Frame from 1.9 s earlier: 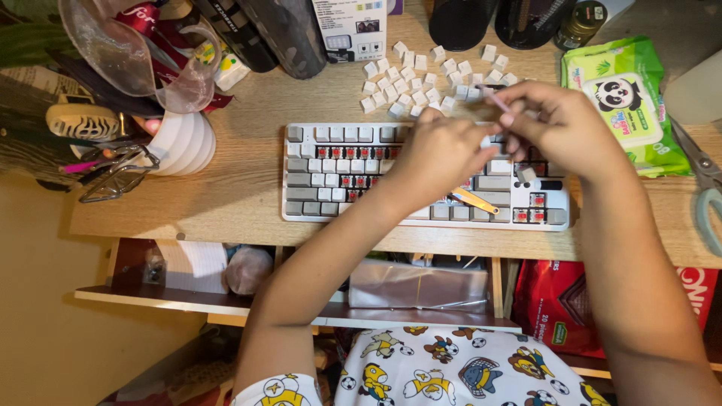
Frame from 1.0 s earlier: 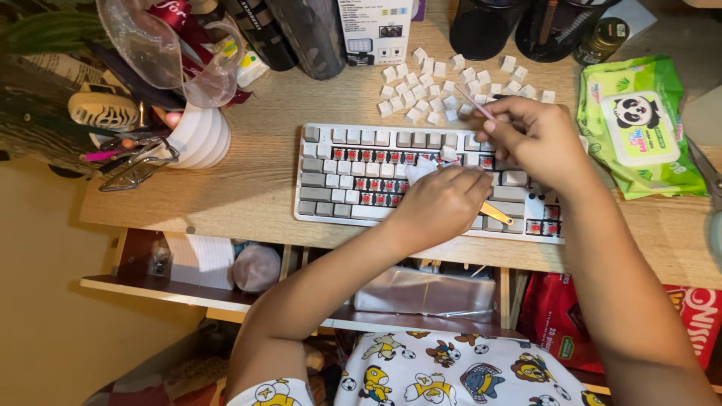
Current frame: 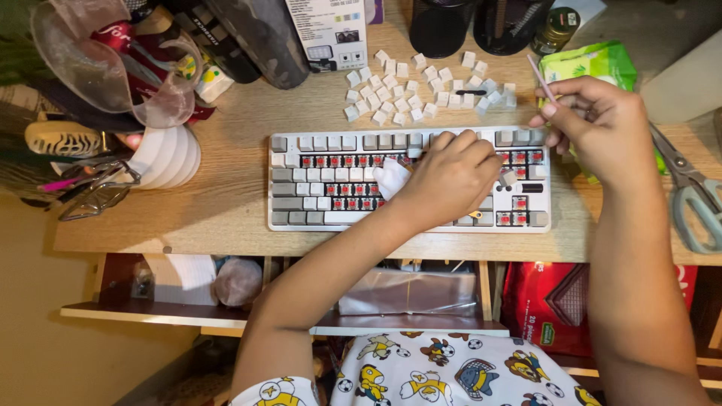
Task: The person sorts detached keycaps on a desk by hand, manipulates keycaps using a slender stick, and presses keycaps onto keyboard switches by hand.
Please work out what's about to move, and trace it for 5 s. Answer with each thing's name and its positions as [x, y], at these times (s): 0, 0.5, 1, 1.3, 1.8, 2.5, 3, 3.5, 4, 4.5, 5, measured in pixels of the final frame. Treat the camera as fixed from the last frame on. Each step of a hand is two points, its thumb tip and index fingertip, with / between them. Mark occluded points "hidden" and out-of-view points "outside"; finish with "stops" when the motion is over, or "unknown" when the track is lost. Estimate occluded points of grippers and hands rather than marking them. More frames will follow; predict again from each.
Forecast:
slender pink stick: [544, 82] [528, 92] [471, 113] [456, 123] [473, 120] [454, 123] [472, 130] [414, 137] [438, 140] [435, 113] [384, 69]
white keycap: [509, 178] [474, 166] [441, 155] hidden hidden hidden [439, 157] [409, 149] [412, 154] stops
left hand: [496, 180]/[495, 170] [507, 185]/[500, 172] [440, 168]/[435, 156] [438, 181]/[434, 166] [458, 186]/[458, 170] [449, 172]/[455, 157] [415, 168]/[416, 154] [402, 176]/[392, 163] [401, 173]/[391, 170] [399, 174]/[386, 172] [356, 94]/[369, 82]
right hand: [547, 106]/[540, 93] [533, 118]/[527, 102] [477, 131]/[469, 119] [468, 140]/[459, 129] [486, 141]/[478, 128] [470, 143]/[462, 133] [453, 148]/[447, 134] [411, 159]/[417, 138] [422, 157]/[422, 145] [421, 135]/[411, 122] [393, 90]/[381, 85]

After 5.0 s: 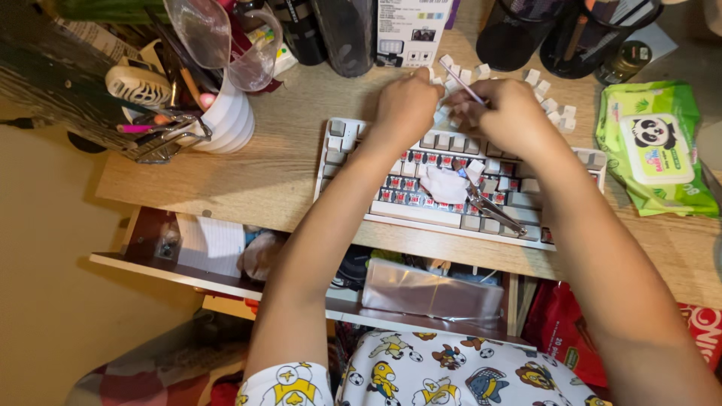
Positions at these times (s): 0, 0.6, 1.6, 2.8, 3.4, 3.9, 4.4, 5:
slender pink stick: [464, 85] [478, 62] [484, 41] [538, 52] [538, 70] [548, 73] [568, 61] [575, 58]
white keycap: hidden [448, 88] [409, 88] [461, 98] hidden hidden hidden hidden
left hand: [425, 104]/[439, 95] [445, 94]/[446, 78] [398, 88]/[414, 74] [462, 103]/[468, 84] [501, 138]/[497, 131] [477, 100]/[482, 101] [474, 105]/[484, 104] [499, 119]/[506, 118]
right hand: [468, 106]/[456, 99] [472, 86]/[464, 91] [496, 25]/[477, 46] [520, 52]/[510, 65] [529, 108]/[526, 96] [555, 99]/[557, 89] [572, 92]/[576, 75] [586, 89]/[584, 73]

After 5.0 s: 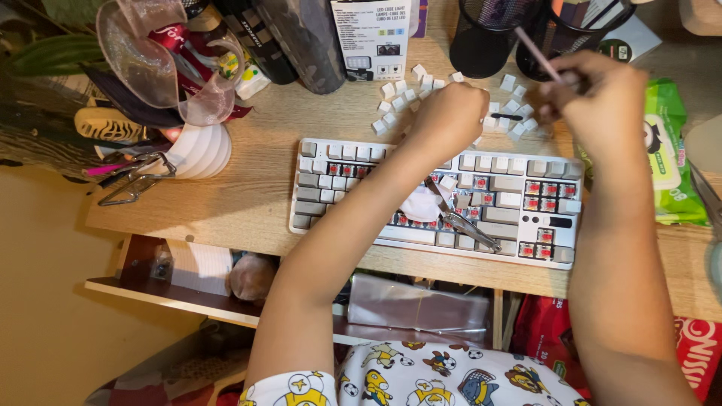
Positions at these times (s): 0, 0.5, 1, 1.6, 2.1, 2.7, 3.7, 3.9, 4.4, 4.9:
slender pink stick: [538, 54] [491, 55] [480, 57] [368, 120] [348, 127] [345, 130] [437, 72] [455, 59] [519, 52] [472, 107]
left hand: [469, 119]/[477, 117] [475, 90]/[472, 90] [447, 95]/[455, 83] [362, 165]/[362, 149] [350, 158]/[352, 157] [345, 159]/[347, 158] [392, 126]/[395, 129] [405, 139]/[397, 141] [412, 136]/[409, 137] [449, 135]/[453, 138]
right hand: [551, 85]/[548, 68] [496, 86]/[496, 75] [482, 88]/[478, 75] [377, 153]/[380, 144] [366, 161]/[369, 150] [362, 166]/[367, 151] [453, 95]/[453, 94] [453, 90]/[460, 100] [490, 98]/[490, 90] [472, 122]/[467, 134]

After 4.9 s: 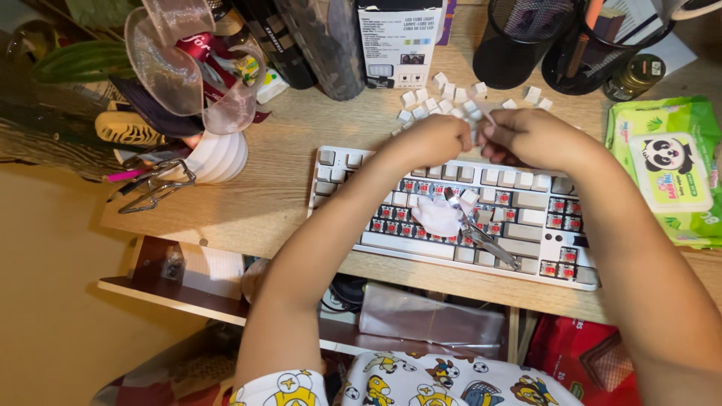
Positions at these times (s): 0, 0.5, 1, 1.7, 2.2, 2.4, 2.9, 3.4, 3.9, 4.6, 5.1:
slender pink stick: [489, 117] [541, 107] [552, 89] [557, 140] [527, 156] [416, 196] stops
left hand: [464, 144]/[467, 146] [476, 132]/[486, 125] [478, 133]/[494, 121] [501, 133]/[512, 112] [473, 139]/[478, 138] [477, 138]/[482, 136] [478, 144]/[486, 142] [489, 151]/[492, 141] [471, 185]/[469, 177] [429, 116]/[427, 120] [388, 121]/[392, 114]
right hand: [488, 132]/[482, 144] [539, 119]/[535, 130] [537, 113]/[533, 117] [546, 160]/[536, 148] [543, 164]/[531, 147] [539, 148]/[532, 134] [551, 151]/[549, 139] [538, 159]/[524, 152] [490, 198]/[495, 184] [503, 147]/[500, 135] [478, 132]/[474, 121]

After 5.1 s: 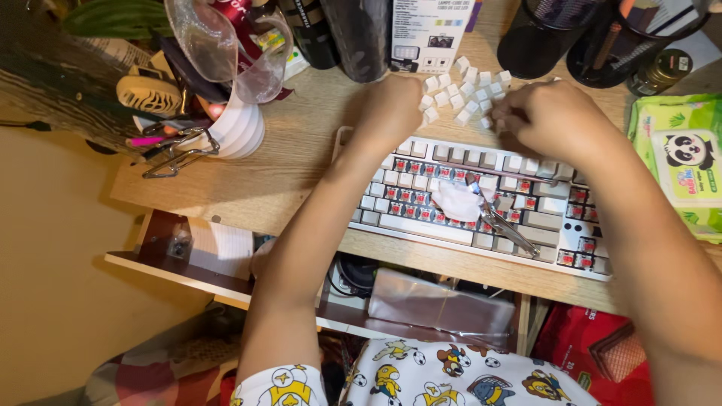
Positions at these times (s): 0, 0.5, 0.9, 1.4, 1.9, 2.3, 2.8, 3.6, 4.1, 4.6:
left hand: [412, 107]/[417, 101] [422, 101]/[432, 93] [415, 105]/[417, 100] [428, 99]/[435, 93] [438, 101]/[441, 93] [472, 114]/[480, 107] [519, 145]/[528, 143] [550, 202]/[542, 163] [517, 167]/[516, 160] [486, 149]/[491, 142]
right hand: [507, 122]/[502, 111] [473, 104]/[459, 94] [455, 115]/[447, 103] [450, 126]/[450, 113] [476, 106]/[470, 93] [520, 124]/[511, 111] [586, 149]/[574, 141] [577, 183]/[572, 171] [564, 191]/[566, 169] [538, 173]/[534, 153]

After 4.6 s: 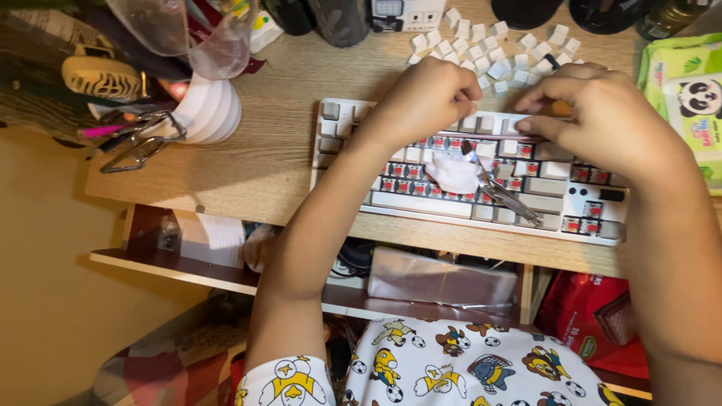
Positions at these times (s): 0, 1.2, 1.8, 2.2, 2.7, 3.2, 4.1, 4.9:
left hand: [471, 107]/[476, 98] [410, 51]/[426, 47] [435, 52]/[449, 52] [461, 60]/[459, 47] [423, 41]/[426, 35] [394, 34]/[398, 31] [423, 54]/[410, 46] [467, 19]/[471, 20]
right hand: [528, 128]/[524, 107] [497, 70]/[481, 46] [517, 39]/[507, 23] [497, 65]/[493, 45] [484, 48]/[472, 38] [484, 51]/[469, 43] [514, 31]/[505, 26] [546, 33]/[535, 22]

